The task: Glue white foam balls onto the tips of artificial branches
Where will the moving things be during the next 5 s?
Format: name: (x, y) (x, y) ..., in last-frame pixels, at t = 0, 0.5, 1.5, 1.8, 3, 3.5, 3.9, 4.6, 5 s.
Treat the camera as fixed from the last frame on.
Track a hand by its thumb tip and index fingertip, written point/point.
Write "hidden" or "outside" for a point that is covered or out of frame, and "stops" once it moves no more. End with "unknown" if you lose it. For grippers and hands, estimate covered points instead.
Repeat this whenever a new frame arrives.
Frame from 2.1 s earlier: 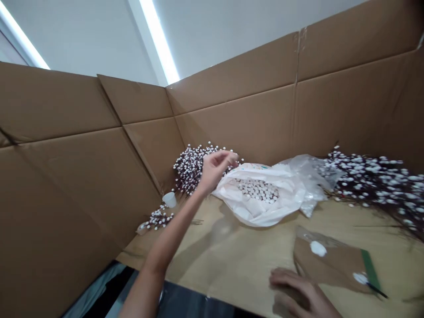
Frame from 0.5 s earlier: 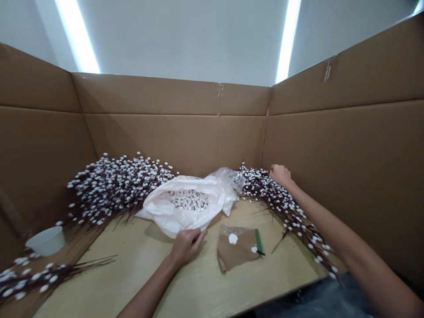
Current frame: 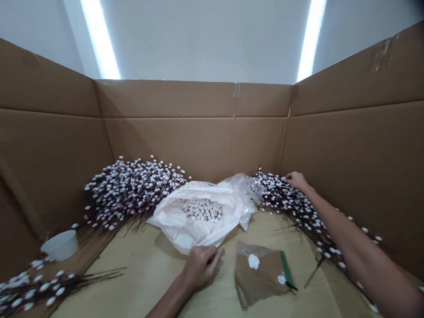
left hand: (220, 250)/(212, 266) (222, 249)/(218, 261) (234, 258)/(236, 258) (235, 261)/(236, 259) (236, 258)/(237, 260) stops

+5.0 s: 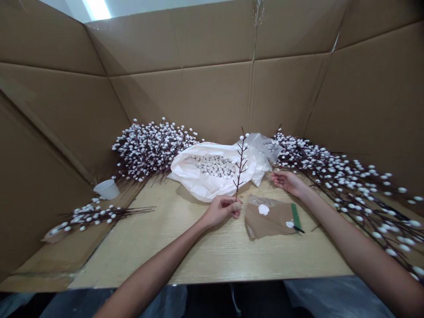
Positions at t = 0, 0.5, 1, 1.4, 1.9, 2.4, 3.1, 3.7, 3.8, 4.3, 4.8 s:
small dark glue applicator stick: (298, 229) (298, 229) (298, 229) (298, 229) (298, 229) (298, 226) (300, 212) (275, 195) (271, 192) (269, 193) (271, 199)
right hand: (274, 174)/(273, 173) (273, 174)/(273, 174) (273, 174)/(273, 174) (274, 172)/(272, 174) (305, 209)/(304, 206) (303, 231)/(303, 228) (304, 214)/(308, 214) (278, 196)/(281, 193) (274, 194)/(276, 190) (274, 194)/(271, 194) (281, 199)/(270, 201)

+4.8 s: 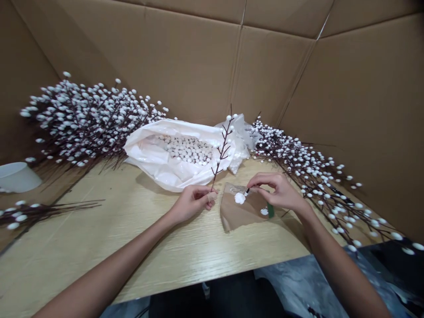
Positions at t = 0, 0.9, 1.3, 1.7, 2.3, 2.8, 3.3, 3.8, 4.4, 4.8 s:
brown branch with a few white foam balls: (223, 150) (224, 150) (224, 150) (224, 150) (224, 150) (220, 149) (208, 148) stops
small dark glue applicator stick: (248, 190) (243, 194) (243, 195) (244, 193) (257, 175) (263, 166) (234, 154) (223, 162) stops
right hand: (257, 190)/(247, 192) (249, 193)/(241, 197) (249, 194)/(240, 198) (251, 192)/(243, 195) (260, 176)/(260, 172) (267, 168)/(266, 164) (238, 158)/(239, 153) (226, 163)/(228, 163) stops

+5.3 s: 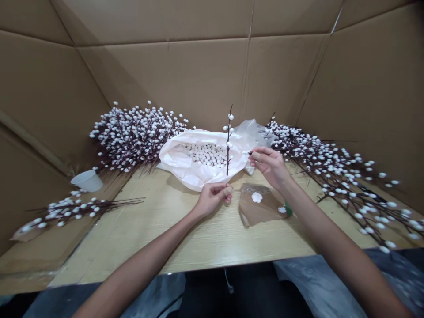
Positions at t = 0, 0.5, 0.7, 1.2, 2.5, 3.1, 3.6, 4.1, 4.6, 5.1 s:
brown branch with a few white foam balls: (228, 148) (237, 149) (238, 149) (238, 149) (248, 153) (248, 153) (249, 153) (254, 158) stops
small dark glue applicator stick: (250, 153) (258, 145) (255, 148) (256, 147) (274, 135) (271, 138) (285, 133) (301, 124) (298, 125) (297, 125)
left hand: (235, 189)/(233, 193) (239, 191)/(237, 196) (238, 191)/(237, 196) (238, 191)/(236, 194) (239, 194)/(239, 198) (240, 195)/(240, 199) stops
right hand: (253, 156)/(254, 153) (261, 148)/(262, 146) (258, 150)/(258, 148) (258, 150)/(259, 148) (277, 138)/(278, 137) (274, 140)/(275, 138) (290, 134)/(290, 132) (302, 128)/(304, 126) (299, 129)/(302, 127) (299, 130)/(301, 127)

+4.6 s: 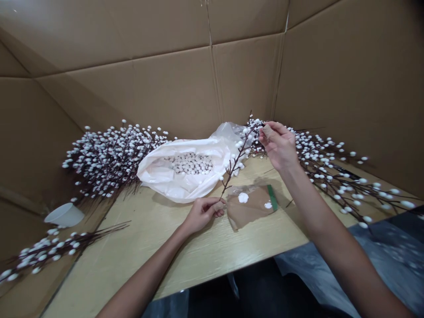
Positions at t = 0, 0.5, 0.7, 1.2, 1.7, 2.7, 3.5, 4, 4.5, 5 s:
brown branch with a few white foam balls: (236, 162) (236, 162) (236, 162) (236, 161) (236, 161) (228, 157) stops
small dark glue applicator stick: (263, 125) (262, 125) (262, 125) (261, 126) (262, 126) (250, 136) (247, 140) stops
right hand: (264, 129)/(268, 126) (265, 129)/(267, 126) (265, 129)/(266, 126) (263, 129)/(265, 127) (264, 129)/(266, 126) (254, 140)/(255, 136) (250, 143)/(251, 139) stops

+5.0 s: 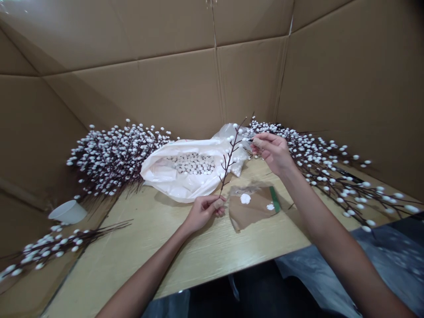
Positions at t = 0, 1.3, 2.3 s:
small dark glue applicator stick: (251, 140) (271, 184) (279, 205)
right hand: (255, 141)/(255, 141) (274, 186)/(275, 184) (282, 207)/(283, 205)

